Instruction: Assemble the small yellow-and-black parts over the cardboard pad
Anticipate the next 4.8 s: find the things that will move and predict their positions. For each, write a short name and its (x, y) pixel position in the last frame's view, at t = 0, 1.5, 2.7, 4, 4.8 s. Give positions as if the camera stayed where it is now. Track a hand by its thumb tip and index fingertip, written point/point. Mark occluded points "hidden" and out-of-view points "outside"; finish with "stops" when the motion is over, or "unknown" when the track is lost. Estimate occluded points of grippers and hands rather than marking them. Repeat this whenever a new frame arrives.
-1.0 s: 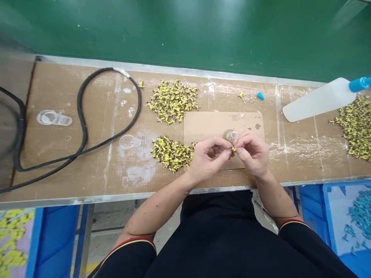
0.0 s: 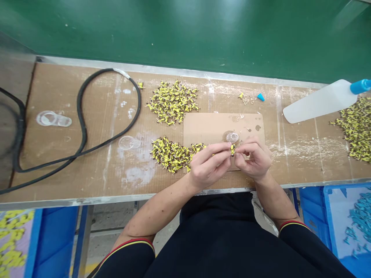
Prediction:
left hand: (228, 154)/(235, 156) (155, 109)/(153, 107) (213, 160)/(215, 154) (229, 155)/(232, 159) (234, 154)/(233, 159)
right hand: (235, 150)/(234, 154) (246, 154)/(252, 141) (246, 151)/(245, 152) (238, 159)/(240, 155) (233, 156)/(233, 158)

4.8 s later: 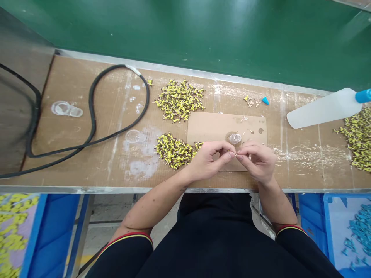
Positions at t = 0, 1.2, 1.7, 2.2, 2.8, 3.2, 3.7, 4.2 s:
small yellow-and-black part: hidden (220, 138) (219, 136) (220, 135) (219, 137) (233, 146) (236, 147) (236, 148)
tiny beige piece: (236, 155) (243, 136) (241, 136) (240, 136) (243, 137) (246, 144) (239, 147) hidden
left hand: (236, 154)/(234, 159) (223, 143)/(227, 132) (220, 141)/(224, 127) (220, 140)/(225, 127) (221, 139)/(223, 137) (232, 147)/(234, 145) (234, 150)/(235, 152) (233, 151)/(235, 153)
right hand: (235, 156)/(235, 158) (244, 137)/(242, 140) (242, 136)/(240, 138) (242, 138)/(240, 139) (243, 136)/(242, 138) (247, 144)/(246, 144) (240, 149)/(238, 150) (238, 150)/(236, 152)

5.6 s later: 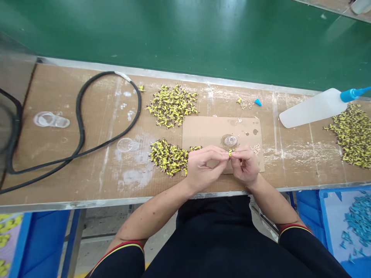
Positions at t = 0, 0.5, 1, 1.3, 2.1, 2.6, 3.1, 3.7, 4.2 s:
small yellow-and-black part: (230, 153) (173, 113) hidden hidden hidden hidden hidden hidden hidden
left hand: (228, 157)/(229, 163) (174, 117)/(175, 111) (170, 119)/(166, 106) (167, 118)/(165, 108) (203, 153)/(206, 151) (205, 152)/(205, 154) (205, 147)/(204, 153) (224, 154)/(229, 159) (235, 165)/(233, 170)
right hand: (231, 157)/(229, 157) (239, 157)/(241, 149) (259, 139)/(258, 138) (257, 140)/(256, 139) (250, 147)/(247, 147) (248, 150)/(247, 153) (254, 147)/(253, 150) (247, 159)/(247, 162) (234, 169)/(234, 168)

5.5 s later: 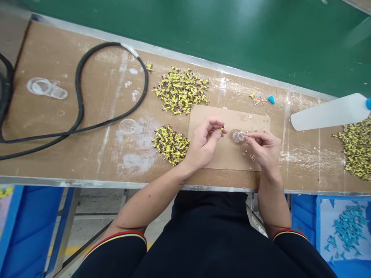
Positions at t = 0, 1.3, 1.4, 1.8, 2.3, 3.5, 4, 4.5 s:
small yellow-and-black part: (222, 129) (234, 141) (235, 144) (243, 150) stops
tiny beige piece: (244, 136) (253, 142) (253, 144) (247, 152) (243, 152) hidden hidden hidden
left hand: (225, 130)/(223, 127) (242, 147)/(237, 142) (243, 150)/(237, 146) (247, 154)/(243, 150) (247, 155)/(243, 153) (236, 154)/(242, 146) (236, 153)/(242, 147) (237, 159)/(248, 164)
right hand: (244, 136)/(244, 137) (254, 143)/(254, 143) (254, 145)/(254, 145) (246, 152)/(245, 152) (242, 152)/(243, 154) (241, 151)/(239, 152) stops

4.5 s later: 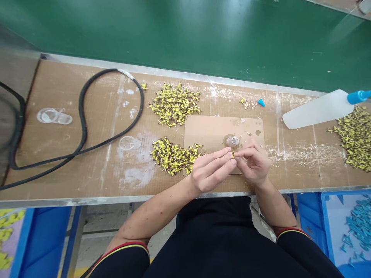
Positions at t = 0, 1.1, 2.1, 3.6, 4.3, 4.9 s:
small yellow-and-black part: (233, 154) (161, 107) hidden hidden hidden hidden
pile of tiny beige pieces: (249, 159) (249, 159) (249, 159) (250, 155) (245, 152) (245, 152)
left hand: (232, 164)/(239, 168) (163, 108)/(165, 105) (175, 120)/(183, 117) (206, 153)/(206, 149) stops
right hand: (234, 156)/(233, 159) (243, 156)/(245, 147) (255, 141)/(241, 142) (246, 164)/(260, 142) (258, 152)/(263, 134) (270, 168)/(270, 146)

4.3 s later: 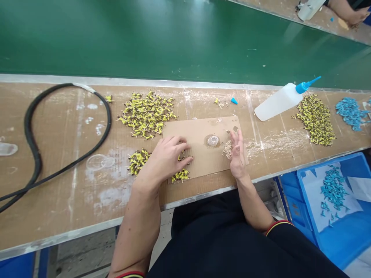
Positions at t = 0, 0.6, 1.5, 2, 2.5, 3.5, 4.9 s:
right hand: (237, 146)/(239, 129) (250, 158)/(248, 139) (249, 145)/(245, 128) (247, 139)/(244, 128) (249, 137)/(247, 125) stops

